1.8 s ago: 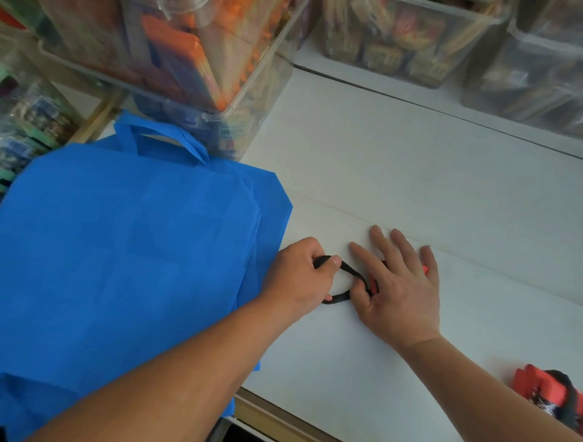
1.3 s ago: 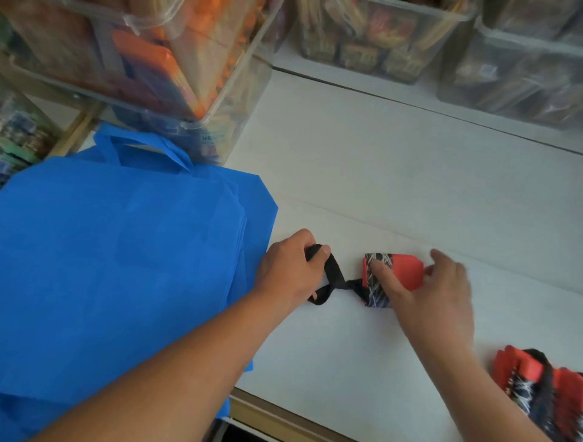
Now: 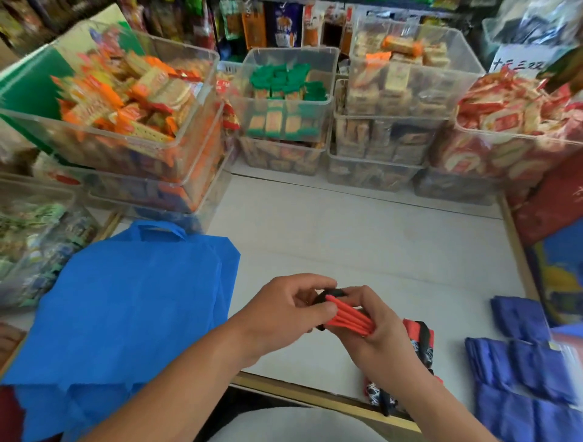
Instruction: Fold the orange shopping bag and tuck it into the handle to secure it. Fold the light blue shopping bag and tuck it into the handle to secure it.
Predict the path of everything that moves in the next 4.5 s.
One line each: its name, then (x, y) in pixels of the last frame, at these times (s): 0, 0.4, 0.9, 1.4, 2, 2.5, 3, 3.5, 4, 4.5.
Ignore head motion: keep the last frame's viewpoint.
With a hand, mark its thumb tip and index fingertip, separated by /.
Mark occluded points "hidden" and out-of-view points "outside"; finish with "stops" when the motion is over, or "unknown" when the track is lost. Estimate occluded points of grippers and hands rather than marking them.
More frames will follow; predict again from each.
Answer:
orange shopping bag with black handles: (347, 316) (356, 310) (362, 321) (358, 336) (327, 311) (346, 319) (428, 320) (451, 318) (408, 294) (402, 297)
left hand: (335, 302)/(340, 285) (338, 298)/(339, 305) (340, 289)/(344, 306) (342, 303)/(344, 319) (308, 270)/(314, 276) (350, 298)/(353, 280) (424, 317)/(425, 309) (459, 319)/(456, 313) (407, 294)/(401, 289) (382, 296)/(373, 291)
right hand: (328, 321)/(334, 307) (336, 320)/(350, 301) (348, 320)/(354, 313) (349, 336)/(356, 326) (316, 287)/(324, 286) (360, 279)/(349, 290) (457, 290)/(430, 301) (464, 301)/(451, 303) (474, 311)/(460, 315) (456, 320)/(446, 324)

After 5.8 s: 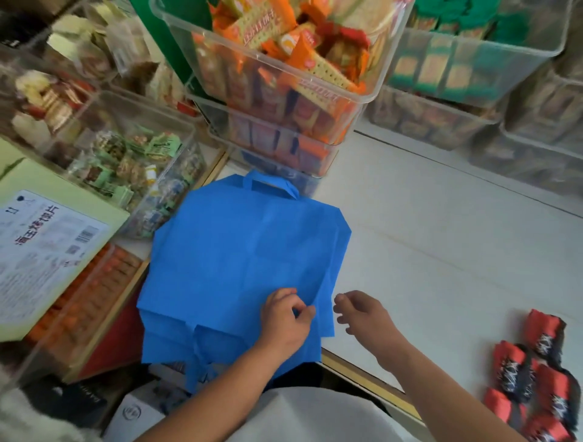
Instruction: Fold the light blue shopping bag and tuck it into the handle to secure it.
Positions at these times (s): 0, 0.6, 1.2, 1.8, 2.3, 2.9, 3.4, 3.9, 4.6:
light blue shopping bag: (244, 266) (342, 277) (417, 256) (407, 265) (442, 248) (402, 262) (399, 263) (400, 287) (400, 288)
left hand: (313, 306)/(303, 316) (374, 315)/(366, 309) (428, 316)/(400, 302) (399, 314)/(373, 293) (412, 304)/(386, 281) (356, 324)/(354, 304) (344, 257)/(331, 269) (347, 278)/(356, 240) (371, 274)/(373, 246)
right hand: (339, 294)/(334, 305) (443, 320)/(431, 320) (438, 345)/(425, 344) (509, 285)/(518, 283) (556, 274)/(560, 249) (416, 320)/(415, 309) (484, 314)/(491, 318) (492, 289)/(498, 298) (455, 273)/(465, 254)

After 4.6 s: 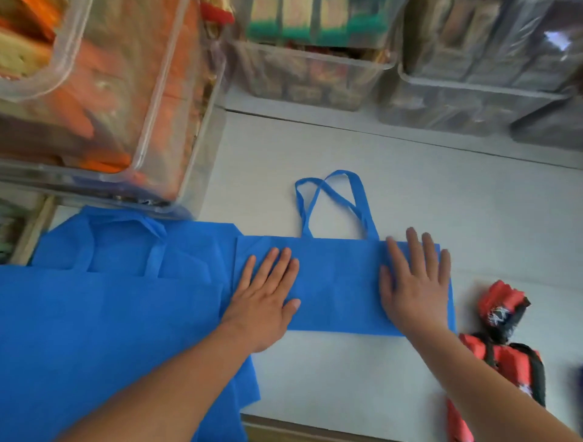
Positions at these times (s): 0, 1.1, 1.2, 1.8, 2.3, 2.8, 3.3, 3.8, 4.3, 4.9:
light blue shopping bag: (342, 285) (346, 262) (345, 260) (344, 257) (365, 252) (359, 239) (367, 243) (355, 295) (343, 277) (332, 278)
left hand: (293, 298)/(289, 261) (289, 242)/(271, 235) (282, 248)/(280, 233) (297, 264)/(296, 232) (303, 272)/(312, 251) (330, 323)/(328, 287) (311, 308)/(313, 293) (369, 283)/(345, 242) (341, 253)/(327, 235) (324, 236)/(315, 238)
right hand: (388, 270)/(395, 242) (425, 253)/(429, 247) (416, 249)/(422, 248) (431, 230)/(430, 232) (453, 211)/(468, 194) (344, 270)/(350, 242) (350, 280)/(341, 261) (365, 313)/(368, 337) (361, 282)/(363, 272) (351, 211)/(340, 226)

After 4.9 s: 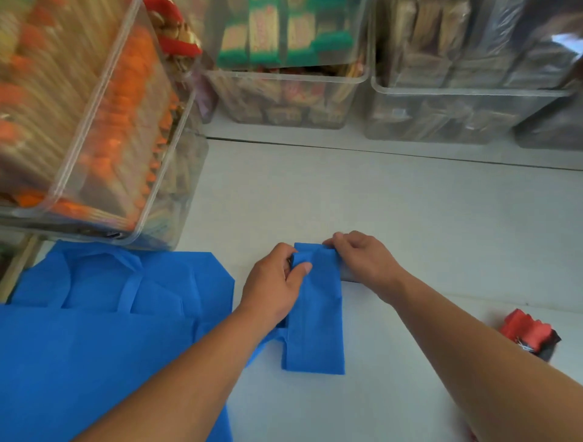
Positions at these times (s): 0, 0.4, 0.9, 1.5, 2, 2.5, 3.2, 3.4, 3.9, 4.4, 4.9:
light blue shopping bag: (315, 310) (320, 304) (314, 299) (316, 302) (317, 276) (314, 274) (339, 321) (339, 326) (333, 331) (333, 325) (334, 322)
left hand: (304, 262)/(296, 264) (314, 295)/(310, 286) (321, 348)/(324, 308) (305, 360)/(317, 322) (315, 254)/(300, 261) (299, 278)/(300, 243) (329, 349)/(322, 298) (316, 360)/(314, 317) (281, 352)/(286, 371) (226, 346)/(232, 360) (279, 354)/(274, 339)
right hand: (334, 234)/(324, 250) (321, 249)/(328, 247) (320, 251)/(334, 251) (320, 251)/(331, 245) (326, 246)/(323, 255) (320, 250)/(326, 249) (330, 311)/(325, 292) (331, 301)/(326, 285) (331, 305)/(326, 289) (305, 333)/(325, 288) (318, 319)/(327, 289)

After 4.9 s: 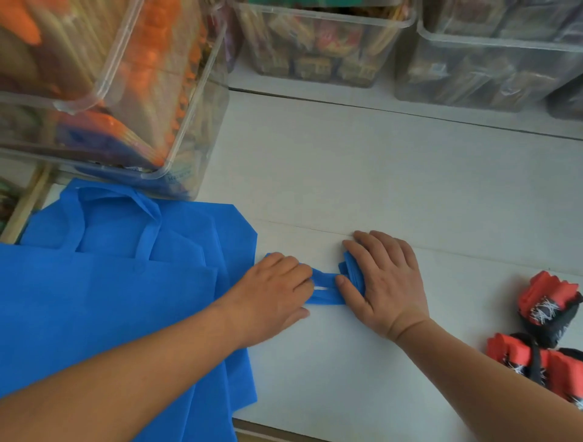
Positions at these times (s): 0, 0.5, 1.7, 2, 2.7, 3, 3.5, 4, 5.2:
light blue shopping bag: (361, 277) (359, 282) (356, 273) (356, 272) (353, 271) (365, 280) (371, 275) outside hidden
left hand: (303, 306)/(299, 292) (293, 326)/(280, 333) (288, 304)/(271, 294) (305, 241)/(282, 253) (317, 266)/(290, 285) (293, 241)/(274, 264) (289, 240)/(270, 266) (578, 334)/(526, 377) unknown
right hand: (344, 273)/(352, 247) (349, 270)/(351, 246) (328, 272)/(342, 246) (326, 270)/(341, 246) (331, 268)/(337, 247) (361, 261)/(386, 232) (360, 267)/(378, 260) outside unknown

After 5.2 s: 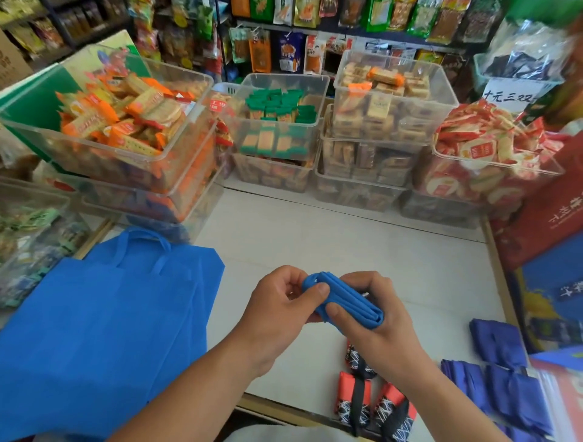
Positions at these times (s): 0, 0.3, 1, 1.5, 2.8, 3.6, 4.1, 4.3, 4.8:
light blue shopping bag: (345, 300) (344, 307) (340, 317) (355, 296) (319, 299) (290, 296) (277, 302) (282, 305) (298, 298)
left hand: (322, 287)/(315, 291) (322, 297)/(322, 297) (315, 299)/(324, 299) (329, 298)/(326, 274) (300, 278)/(301, 286) (277, 272)/(271, 275) (272, 294)/(279, 292) (275, 294)/(280, 293) (279, 270)/(288, 257)
right hand: (329, 305)/(340, 286) (336, 315)/(342, 300) (336, 324)/(339, 313) (343, 300)/(357, 289) (322, 310)/(313, 290) (289, 299)/(284, 291) (270, 310)/(273, 292) (276, 305)/(274, 293) (302, 287)/(304, 284)

